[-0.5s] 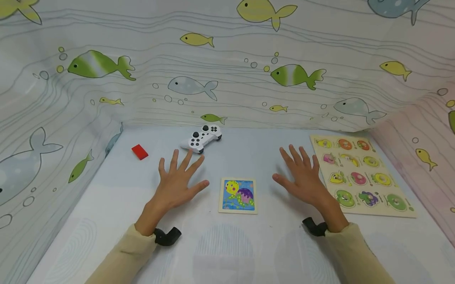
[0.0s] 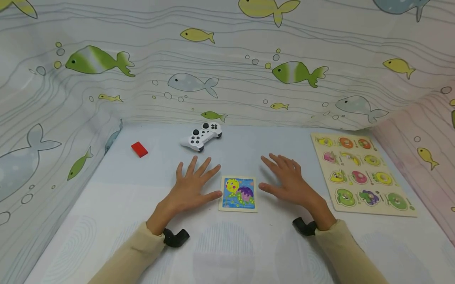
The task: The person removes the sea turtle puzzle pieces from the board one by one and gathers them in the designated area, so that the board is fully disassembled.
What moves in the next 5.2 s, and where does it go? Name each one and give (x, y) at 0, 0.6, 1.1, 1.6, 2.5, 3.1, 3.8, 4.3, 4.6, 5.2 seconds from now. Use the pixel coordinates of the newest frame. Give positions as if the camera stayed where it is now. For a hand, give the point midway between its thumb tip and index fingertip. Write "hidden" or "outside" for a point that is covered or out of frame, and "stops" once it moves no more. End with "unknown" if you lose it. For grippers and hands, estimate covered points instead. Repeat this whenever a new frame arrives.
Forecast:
blue and yellow corner jigsaw piece: (230, 184) (230, 184) (234, 182) (238, 180) stops
right hand: (257, 173) (243, 189) (243, 191) (246, 191) (239, 183) (237, 181) (237, 181) (236, 181) stops

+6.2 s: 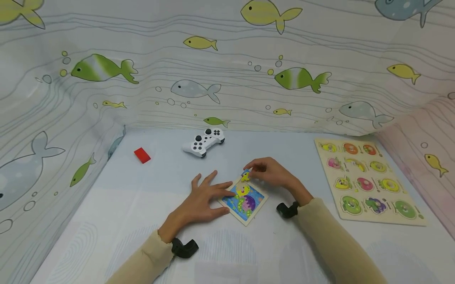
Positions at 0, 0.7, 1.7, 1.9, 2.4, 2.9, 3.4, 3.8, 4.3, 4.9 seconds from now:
blue and yellow corner jigsaw piece: (245, 176) (250, 166) (251, 159) (250, 157) (249, 152) stops
right hand: (243, 173) (246, 163) (245, 159) (245, 156) (244, 152) (246, 149) (246, 169) (247, 187) (244, 184) (240, 186)

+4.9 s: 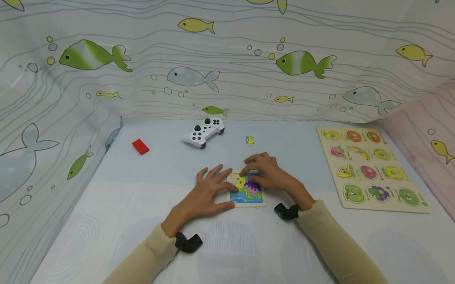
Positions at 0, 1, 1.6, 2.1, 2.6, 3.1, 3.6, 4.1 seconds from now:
yellow and blue edge jigsaw piece: (245, 179) (244, 180) (244, 179) (245, 176) (245, 174) (251, 165) (265, 152) (266, 147)
right hand: (241, 178) (239, 178) (238, 178) (240, 176) (243, 174) (248, 165) (262, 151) (263, 145)

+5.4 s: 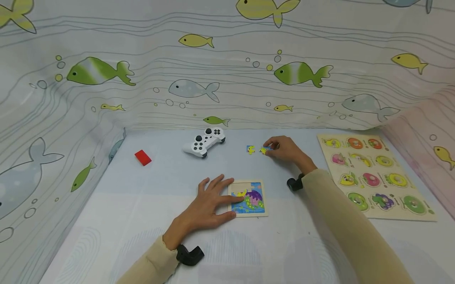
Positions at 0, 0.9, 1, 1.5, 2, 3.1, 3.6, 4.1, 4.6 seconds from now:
right hand: (261, 151) (261, 148) (261, 147) (268, 146) (264, 167) (252, 191) (252, 192) (251, 189) (252, 188)

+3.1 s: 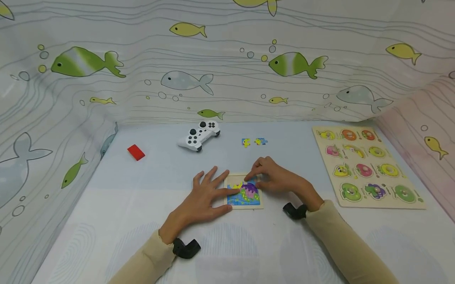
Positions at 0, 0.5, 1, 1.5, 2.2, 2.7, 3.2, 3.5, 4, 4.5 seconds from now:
blue and purple corner jigsaw piece: (252, 182) (252, 182) (253, 181) (253, 181) (253, 180) (254, 179) (262, 171) (268, 167) (278, 154) (279, 146)
right hand: (247, 185) (247, 186) (246, 182) (247, 181) (248, 182) (249, 179) (258, 171) (264, 168) (275, 154) (276, 146)

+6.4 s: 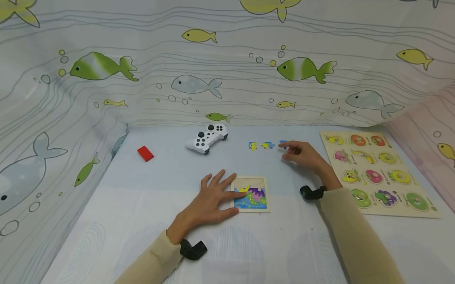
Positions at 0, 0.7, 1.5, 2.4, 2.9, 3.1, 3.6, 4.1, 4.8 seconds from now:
blue jigsaw piece with yellow patch: hidden hidden (241, 193) (240, 193) (240, 192) (240, 192) (239, 191) (241, 186) (255, 163)
right hand: (277, 152) (251, 177) (240, 191) (239, 192) (238, 192) (238, 192) (236, 192) (239, 186) (253, 162)

